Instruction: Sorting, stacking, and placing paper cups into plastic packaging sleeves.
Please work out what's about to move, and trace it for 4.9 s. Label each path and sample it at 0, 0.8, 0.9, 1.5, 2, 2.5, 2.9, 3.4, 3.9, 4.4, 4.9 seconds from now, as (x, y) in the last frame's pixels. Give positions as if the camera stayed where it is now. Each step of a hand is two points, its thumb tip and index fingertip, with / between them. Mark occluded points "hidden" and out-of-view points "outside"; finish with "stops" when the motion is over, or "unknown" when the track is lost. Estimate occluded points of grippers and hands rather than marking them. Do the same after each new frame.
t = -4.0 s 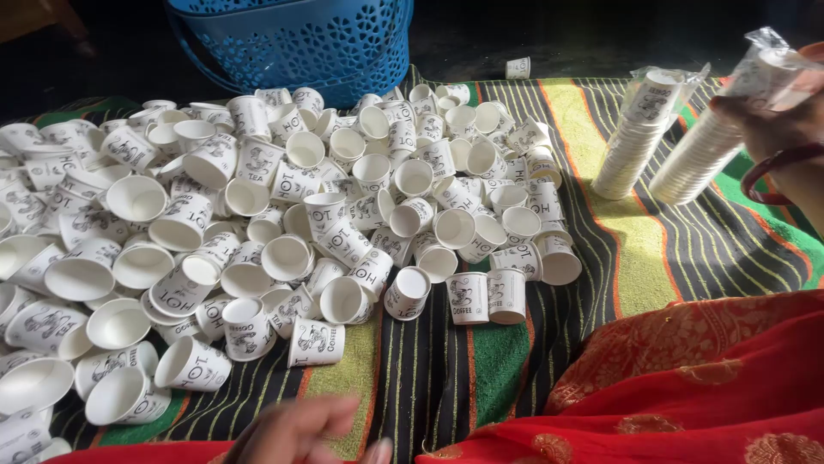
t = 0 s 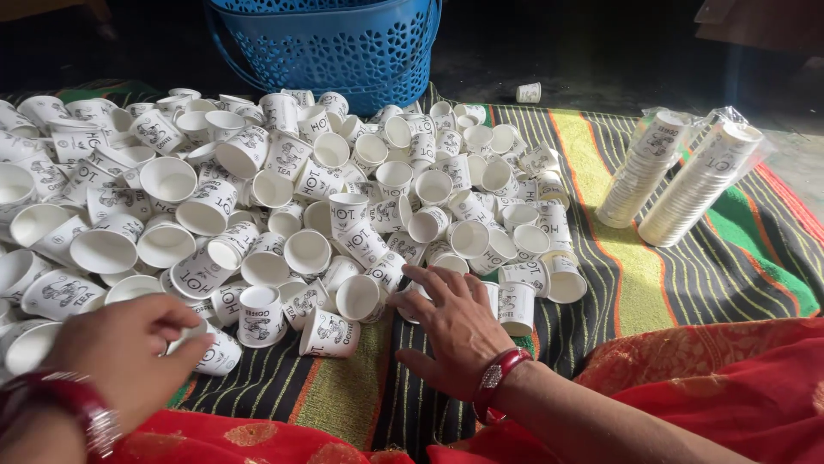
stack of nested paper cups: (214, 351) (338, 326) (324, 317) (316, 314) (314, 315) (325, 318) (336, 323) (341, 329) (353, 328) (294, 295) (339, 296)
white printed paper cup: (412, 300) (412, 300) (412, 300) (412, 300) (423, 303) (387, 334) (383, 333) (375, 335) (359, 324) hidden hidden
left hand: (197, 347)/(181, 326) (322, 317)/(327, 282) (310, 306)/(313, 280) (300, 306)/(299, 283) (297, 306)/(297, 284) (306, 312)/(309, 287) (331, 317)/(334, 284) (339, 317)/(343, 284) (361, 329)/(355, 285) (268, 292)/(249, 271) (310, 295)/(291, 270)
right hand: (403, 359)/(397, 297) (377, 383)/(373, 298) (394, 368)/(388, 287) (427, 337)/(417, 269) (417, 325)/(425, 294) (366, 372)/(408, 325) (363, 374)/(403, 324) (355, 380)/(396, 326) (358, 379)/(389, 313) (355, 379)/(343, 302) (356, 315)/(356, 277)

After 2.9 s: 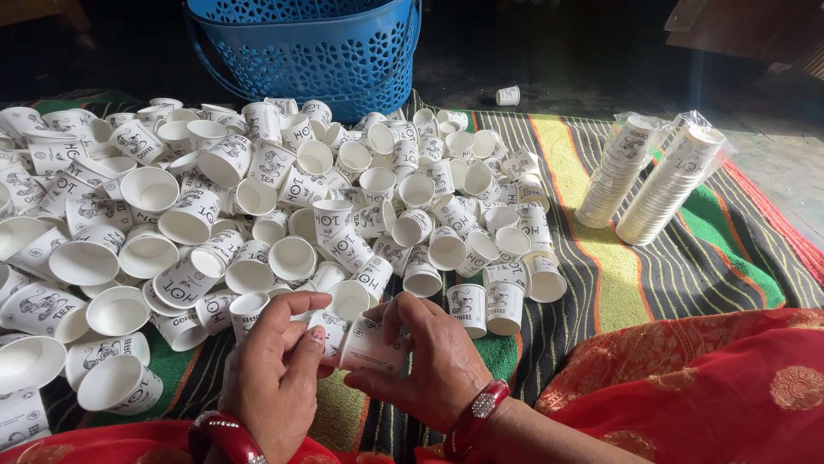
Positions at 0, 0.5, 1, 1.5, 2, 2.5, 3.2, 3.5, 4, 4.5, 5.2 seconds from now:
stack of nested paper cups: (326, 335) (330, 341) (343, 339) (283, 308) (329, 308) (264, 303) (258, 303) (258, 311) (282, 317) (274, 318) (304, 321)
white printed paper cup: (373, 348) (365, 351) (349, 339) hidden hidden hidden hidden hidden hidden hidden hidden
white printed paper cup: (336, 347) (336, 347) (336, 347) (336, 347) (336, 347) (336, 347) (224, 405) (324, 289) (274, 283) (243, 294) (250, 314)
left hand: (320, 329)/(324, 295) (329, 329)/(333, 295) (351, 340)/(345, 296) (257, 304)/(237, 283) (299, 307)/(280, 282) (238, 305)/(213, 281) (215, 300)/(207, 288) (233, 300)/(224, 288) (265, 310)/(254, 291) (266, 304)/(258, 290) (279, 304)/(275, 288)
right hand: (353, 387)/(394, 335) (345, 393)/(386, 337) (348, 392)/(379, 325) (345, 392)/(333, 313) (346, 325)/(346, 287) (331, 363)/(337, 312) (319, 406)/(335, 403) (373, 344)/(389, 314) (336, 334)/(352, 271) (319, 350)/(332, 274) (317, 351)/(338, 293)

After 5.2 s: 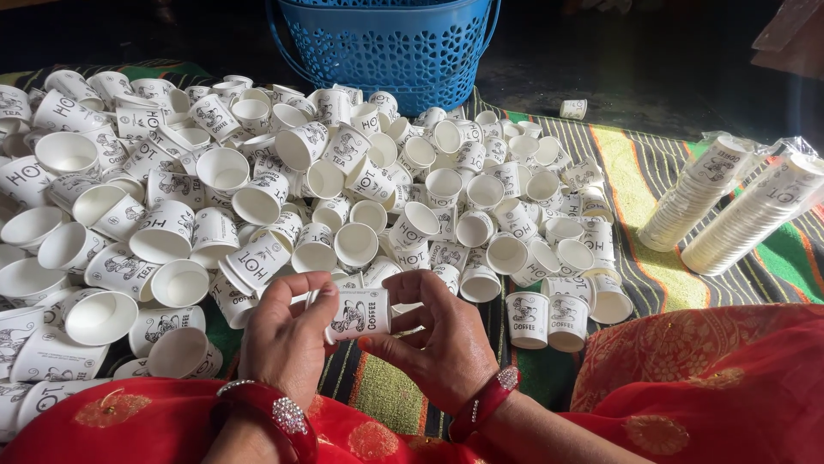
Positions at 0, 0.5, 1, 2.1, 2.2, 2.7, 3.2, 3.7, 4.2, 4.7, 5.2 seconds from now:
stack of nested paper cups: (350, 313) (331, 298) (332, 301) (333, 308) (332, 309) (331, 313) (337, 318) (350, 324) (354, 312) (348, 303) (345, 307)
white printed paper cup: (406, 294) (406, 294) (410, 304) (387, 315) (385, 315) (380, 319) (371, 326) (370, 328) hidden hidden hidden
left hand: (330, 294)/(326, 278) (310, 288)/(295, 272) (313, 290)/(296, 274) (320, 298)/(307, 280) (323, 297)/(309, 280) (330, 301)/(318, 282) (339, 297)/(333, 289) (355, 305)/(342, 291) (338, 294)/(324, 282) (328, 290)/(312, 275) (326, 291)/(313, 278)
right hand: (367, 345)/(388, 290) (406, 327)/(404, 248) (409, 330)/(398, 274) (369, 349)/(369, 279) (367, 349)/(367, 280) (359, 357)/(361, 287) (354, 361)/(358, 289) (356, 363)/(366, 293) (399, 335)/(381, 274) (393, 224)/(402, 189) (369, 288)/(362, 222)

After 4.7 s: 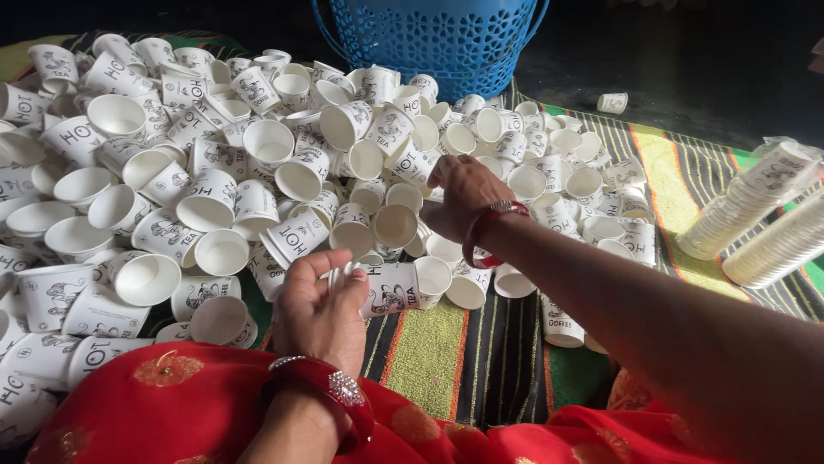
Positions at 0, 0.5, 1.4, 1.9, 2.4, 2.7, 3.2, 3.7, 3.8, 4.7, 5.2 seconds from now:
stack of nested paper cups: (380, 289) (378, 292) (376, 285) (370, 276) (362, 282) (349, 284) (357, 284) (365, 290) stops
white printed paper cup: hidden hidden hidden (403, 345) (410, 362) (388, 400) (455, 283) (441, 270) (439, 274) (394, 292) hidden
left hand: (361, 274)/(345, 258) (360, 274)/(346, 261) (349, 271)/(341, 253) (345, 265)/(334, 247) (346, 270)/(329, 253) (333, 268)/(310, 253) (340, 272)/(319, 259) (350, 276)/(341, 259) (348, 276)/(341, 258) (360, 270)/(352, 257) (359, 274)/(344, 258)
right hand: (424, 213)/(434, 179) (395, 276)/(390, 209) (441, 294)/(445, 298) (435, 347)/(434, 321) (438, 359)/(439, 334) (424, 316)/(400, 316) (479, 242)/(475, 227) (465, 263)/(474, 240) (463, 266)/(465, 245) (431, 274)/(414, 262) (417, 306)/(419, 277)

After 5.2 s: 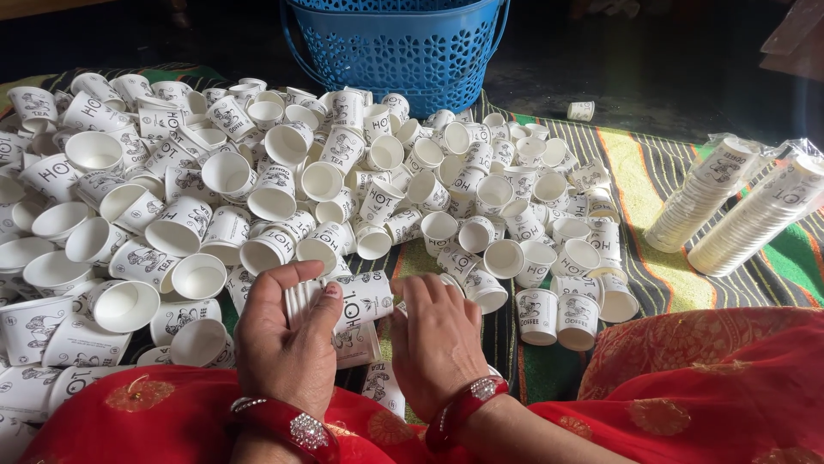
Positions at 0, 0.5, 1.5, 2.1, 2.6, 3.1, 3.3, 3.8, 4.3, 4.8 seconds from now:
stack of nested paper cups: (345, 300) (350, 302) (348, 300) (351, 301) (357, 297) (356, 294) (360, 293) (374, 283) (391, 292) (392, 293)
white printed paper cup: hidden hidden (396, 325) (401, 331) (413, 303) (407, 259) (407, 257) (393, 272) hidden hidden
white printed paper cup: hidden hidden hidden hidden hidden hidden hidden (414, 312) (414, 312) (404, 345)
left hand: (335, 287)/(321, 272) (340, 288)/(327, 275) (337, 286)/(322, 273) (341, 289)/(324, 275) (345, 289)/(332, 272) (360, 300)/(345, 276) (359, 299)/(347, 272) (362, 299)/(352, 268) (375, 301)/(368, 272) (373, 302)/(368, 273)
right hand: (394, 314)/(395, 286) (384, 342)/(398, 285) (396, 303)/(385, 291) (406, 307)/(411, 302) (416, 301)/(397, 257) (409, 255)/(413, 227) (409, 257)/(420, 230) (433, 243)/(418, 261) (427, 305)/(433, 285) (425, 306)/(427, 292)

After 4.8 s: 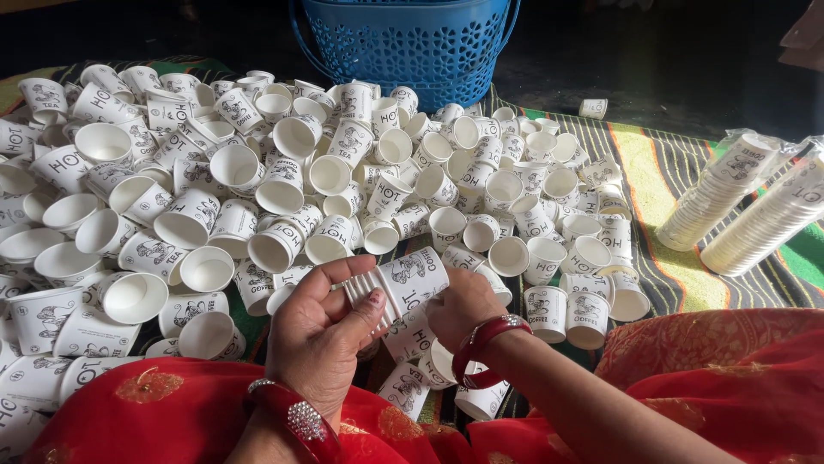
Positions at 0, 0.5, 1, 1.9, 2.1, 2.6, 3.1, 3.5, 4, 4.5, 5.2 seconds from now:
stack of nested paper cups: (398, 286) (400, 285) (396, 279) (384, 282) (383, 283) (378, 286) (396, 278) (392, 279) (396, 278) (400, 281) (387, 278)
white printed paper cup: (409, 338) (396, 330) (452, 257) (456, 239) (453, 240) (442, 251) (419, 263) hidden hidden hidden hidden
white printed paper cup: hidden hidden hidden hidden hidden hidden hidden hidden hidden (440, 299) (494, 229)
left hand: (379, 294)/(373, 266) (380, 294)/(375, 265) (371, 289)/(367, 261) (361, 287)/(359, 263) (356, 285)/(355, 263) (359, 288)/(358, 264) (358, 290)/(362, 263) (351, 280)/(356, 261) (356, 285)/(360, 261) (360, 281)/(363, 262) (349, 282)/(353, 264)
right hand: (430, 300)/(432, 286) (434, 336)/(432, 298) (433, 291)/(447, 240) (433, 238)/(471, 226) (434, 238)/(468, 225) (418, 250)/(448, 227) (388, 300)/(427, 229) (382, 363)/(368, 314) (403, 333)/(412, 318) (411, 310)/(424, 249) (503, 226)/(523, 209)

